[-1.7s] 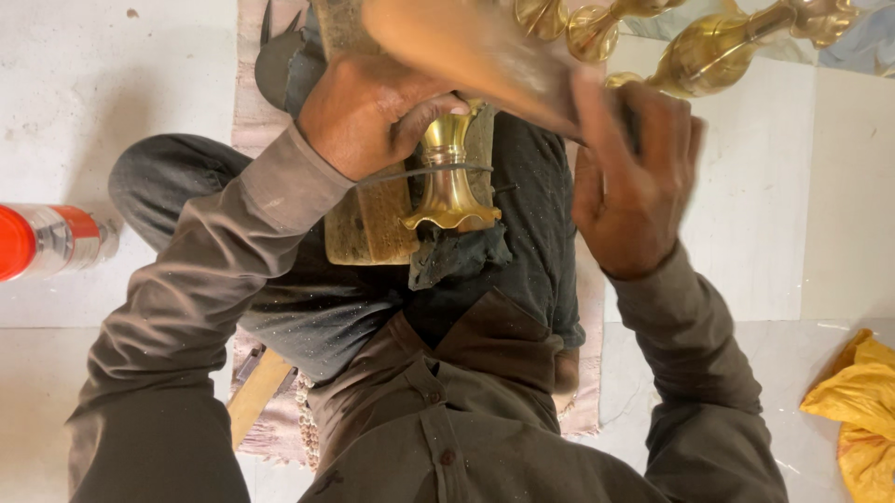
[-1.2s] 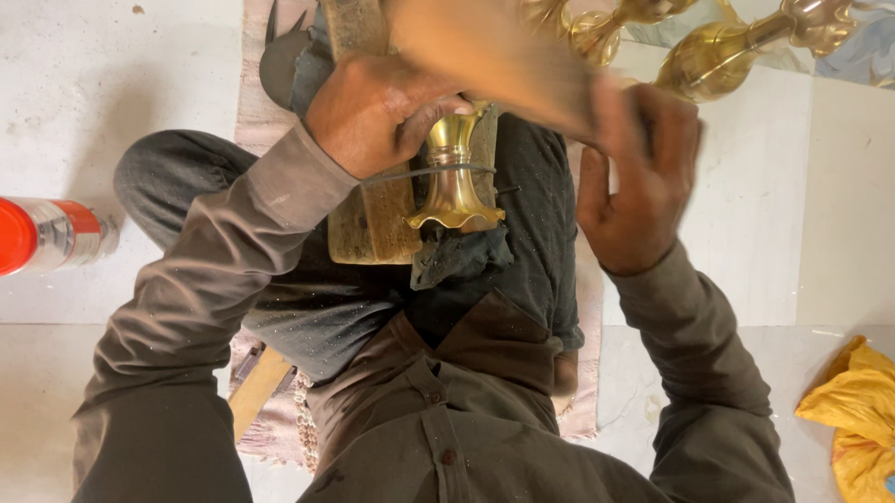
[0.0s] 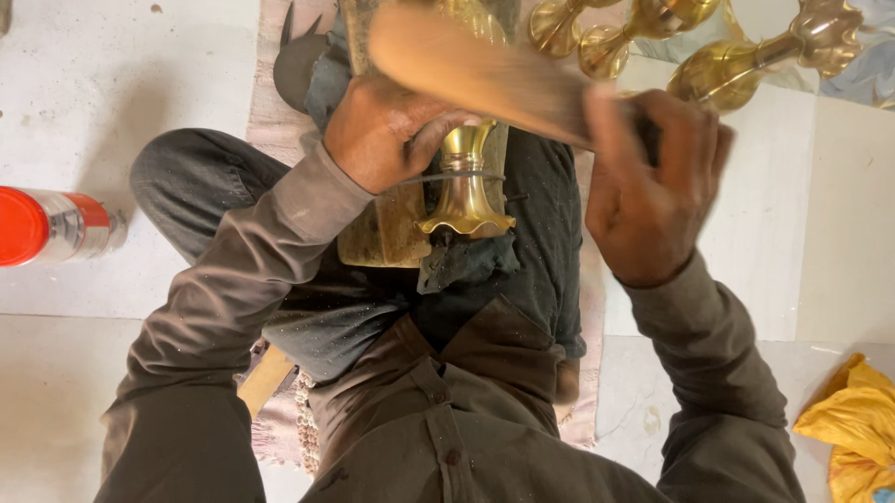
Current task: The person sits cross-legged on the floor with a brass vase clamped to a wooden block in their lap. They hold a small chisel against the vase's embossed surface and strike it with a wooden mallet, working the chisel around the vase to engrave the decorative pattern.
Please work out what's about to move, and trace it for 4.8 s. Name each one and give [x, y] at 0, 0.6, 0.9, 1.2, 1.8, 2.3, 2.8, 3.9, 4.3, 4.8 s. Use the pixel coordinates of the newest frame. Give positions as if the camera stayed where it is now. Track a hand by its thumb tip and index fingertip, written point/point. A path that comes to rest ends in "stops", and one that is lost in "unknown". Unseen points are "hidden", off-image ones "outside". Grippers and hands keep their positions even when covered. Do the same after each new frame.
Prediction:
wooden mallet: [510, 87] [518, 74] [551, 97] [500, 94] [500, 84] [497, 74] [482, 99] [472, 109] [481, 124] [600, 172]
left hand: [460, 120]/[482, 88] [463, 123]/[464, 89] [447, 123]/[466, 100] [450, 121]/[463, 98] [446, 124]/[462, 105] [451, 122]/[458, 92] [433, 124]/[444, 103] [429, 123]/[441, 109] [427, 126]/[431, 118] [238, 83]/[196, 68]
right hand: [615, 140]/[604, 97] [609, 136]/[624, 80] [602, 151]/[619, 101] [595, 131]/[592, 86] [610, 128]/[597, 85] [611, 131]/[599, 85] [594, 131]/[562, 92] [596, 134]/[571, 96] [597, 146]/[565, 113] [576, 203]/[595, 200]

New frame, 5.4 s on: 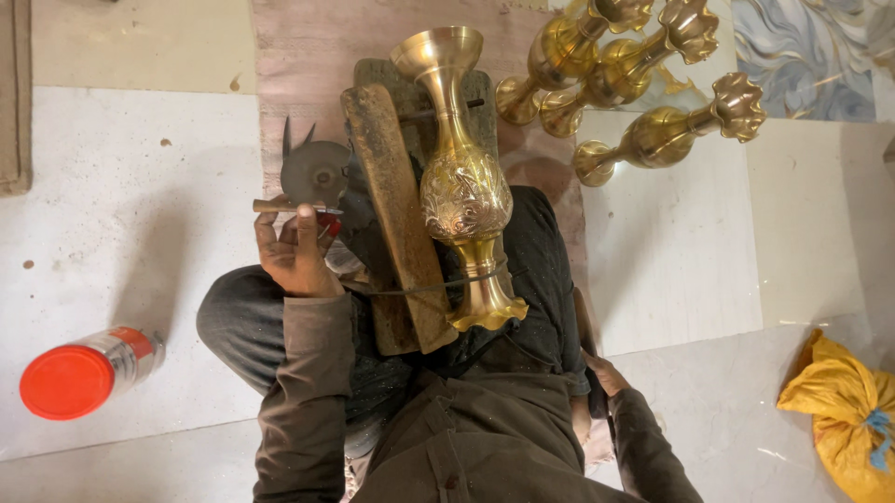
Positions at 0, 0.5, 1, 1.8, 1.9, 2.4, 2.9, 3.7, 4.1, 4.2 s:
wooden mallet: [589, 347] [592, 369] [591, 360] [499, 15] [498, 15] [474, 11] [424, 24] [552, 187] [549, 219] [543, 217]
small chisel: [295, 207] [317, 204] [310, 208] [407, 275] [441, 281] [444, 282] [442, 291] [358, 233] [341, 240] [341, 236]
engraved brass vase: [464, 186] [464, 186] [464, 186] [459, 191] [458, 190] [454, 193] [449, 211] stops
left hand: [304, 205]/[281, 192] [326, 200]/[306, 192] [317, 202]/[299, 194] [425, 273]/[411, 264] [464, 286]/[452, 267] [472, 285]/[458, 260] [452, 302]/[434, 279] [370, 243]/[358, 225] [355, 249]/[340, 228] [355, 247]/[341, 228]
right hand: [570, 336]/[553, 350] [577, 352]/[556, 364] [568, 347]/[556, 362] [449, 30]/[448, 44] [454, 10]/[446, 25] [412, 14]/[449, 51] [396, 61]/[416, 48] [539, 237]/[548, 229] [524, 269]/[534, 254] [521, 275]/[533, 258]

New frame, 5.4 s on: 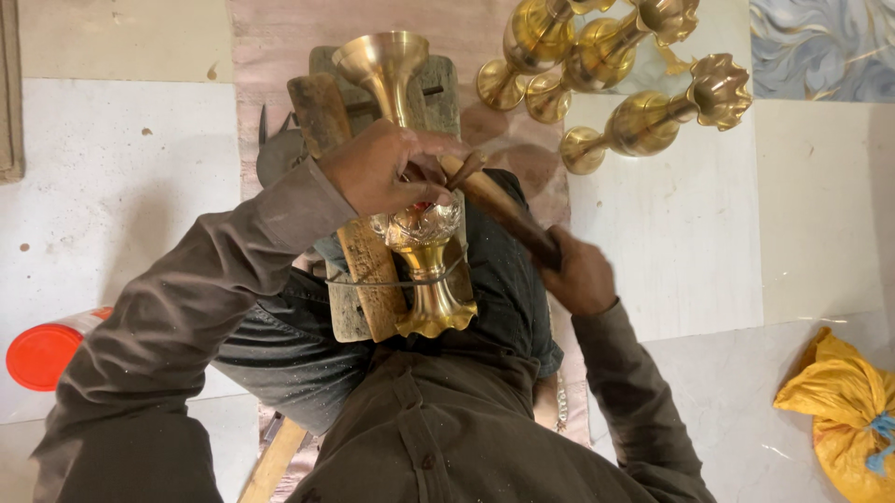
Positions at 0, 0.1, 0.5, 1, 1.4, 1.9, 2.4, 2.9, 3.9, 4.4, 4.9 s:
wooden mallet: [503, 210] [523, 188] [548, 142] [551, 133] [508, 152] [511, 156] [567, 127] [531, 143] [533, 144] [519, 141] [545, 141]
right hand: [528, 258]/[544, 245] [539, 238]/[555, 229] [540, 198]/[555, 192] [536, 193]/[548, 177] [534, 198]/[544, 178] [533, 206]/[542, 175] [539, 203]/[550, 193] [533, 197]/[546, 181] [541, 198]/[553, 178] [530, 187]/[545, 172] [540, 189]/[550, 177]

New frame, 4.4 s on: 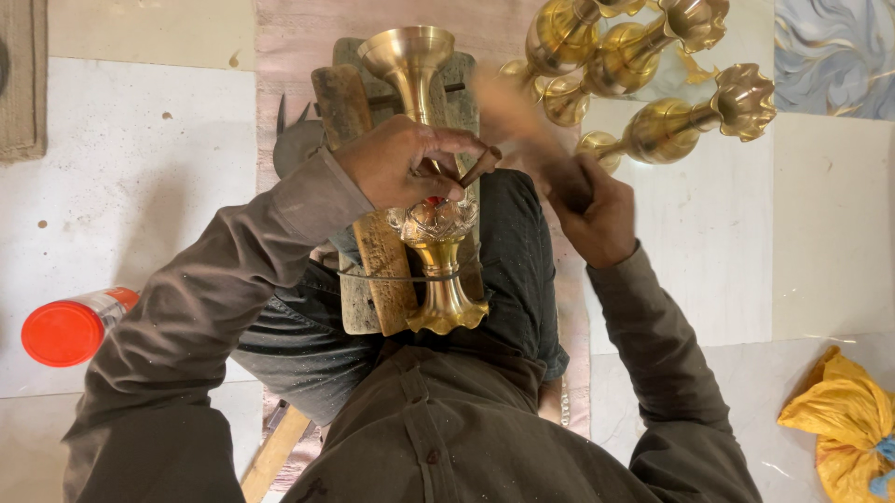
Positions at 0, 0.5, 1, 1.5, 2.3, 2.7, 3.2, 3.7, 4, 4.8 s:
wooden mallet: [536, 142] [562, 144] [530, 153] [551, 140] [647, 106] [635, 109] [517, 142] [588, 123] [530, 122] [464, 63]
small chisel: [475, 169] [473, 173] [473, 173] [476, 172] [471, 176] [470, 171] [474, 171] [447, 154] [402, 151] [406, 157]
left hand: [458, 198]/[490, 151] [456, 196]/[488, 152] [454, 198]/[486, 155] [458, 199]/[490, 155] [444, 196]/[479, 155] [449, 198]/[481, 156] [452, 197]/[482, 156] [444, 177]/[464, 145] [414, 176]/[400, 129] [422, 178]/[399, 130]
right hand: [544, 190]/[560, 175] [554, 191]/[566, 180] [550, 200]/[562, 177] [547, 187]/[560, 175] [559, 189]/[567, 179] [554, 195]/[563, 187] [542, 186]/[555, 175] [555, 187]/[566, 176] [539, 194]/[556, 156] [532, 114]/[500, 50]

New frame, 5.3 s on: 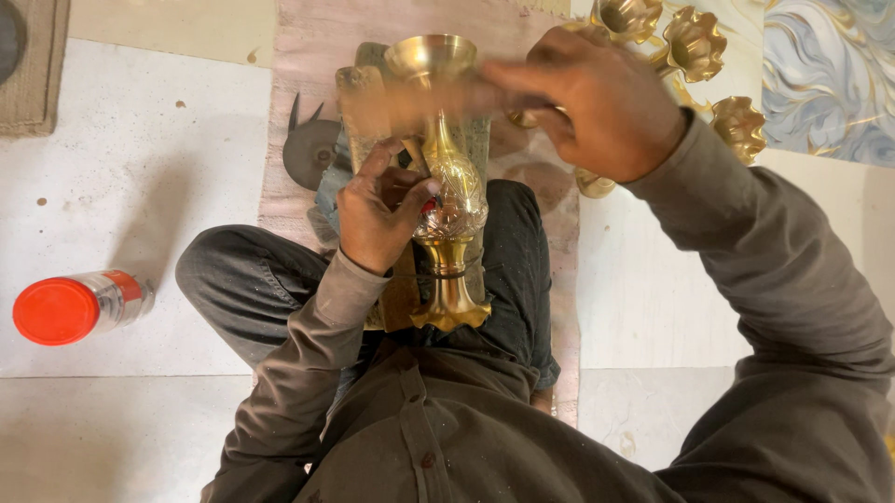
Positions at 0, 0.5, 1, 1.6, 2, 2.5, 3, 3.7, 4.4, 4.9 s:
wooden mallet: [475, 92] [495, 101] [520, 117] [491, 95] [471, 71] [506, 92] [519, 97] [483, 88] [497, 92] [500, 56]
right hand: [529, 110]/[491, 50] [545, 110]/[496, 72] [547, 118]/[508, 92] [543, 91]/[488, 68] [546, 106]/[500, 51] [565, 112]/[532, 53] [567, 107]/[519, 70] [548, 93]/[503, 36] [564, 99]/[518, 45] [576, 109]/[547, 46]

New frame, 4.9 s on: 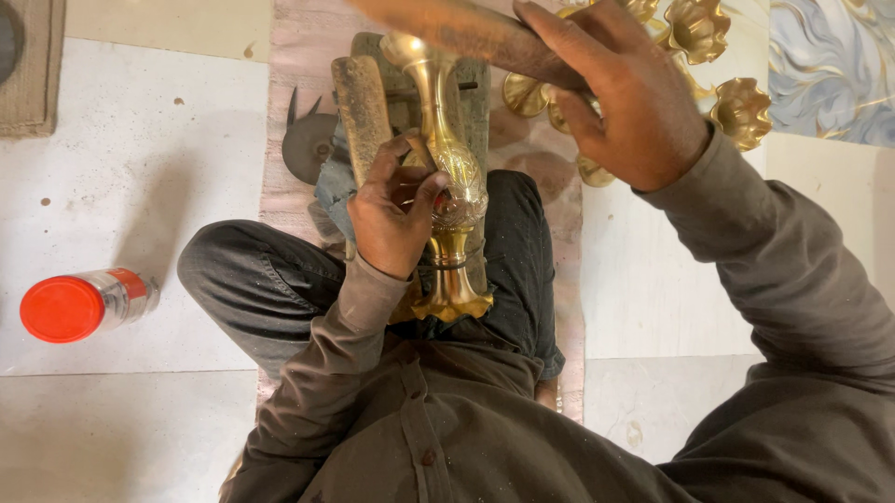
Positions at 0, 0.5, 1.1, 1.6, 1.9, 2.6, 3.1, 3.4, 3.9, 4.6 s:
wooden mallet: [496, 42] [526, 86] [479, 57] [492, 31] [525, 69] [567, 202] [540, 225] [542, 227] [605, 203] [619, 193]
small chisel: [422, 154] [419, 151] [423, 150] [429, 153] [385, 145] [385, 130] [494, 176] stops
left hand: [441, 177]/[416, 135] [439, 177]/[410, 133] [441, 175]/[414, 132] [445, 177]/[422, 129] [408, 156]/[384, 127] [403, 157]/[396, 106] [465, 198]/[496, 159] [465, 202]/[503, 174] [466, 201]/[509, 174] [468, 203]/[505, 165]
right hand: [575, 95]/[544, 30] [563, 83]/[523, 61] [570, 51]/[509, 36] [577, 63]/[524, 15] [590, 126]/[584, 55] [544, 256]/[562, 213] [534, 278]/[555, 236] [539, 280]/[560, 235] [569, 259]/[603, 212] [573, 255]/[610, 210]

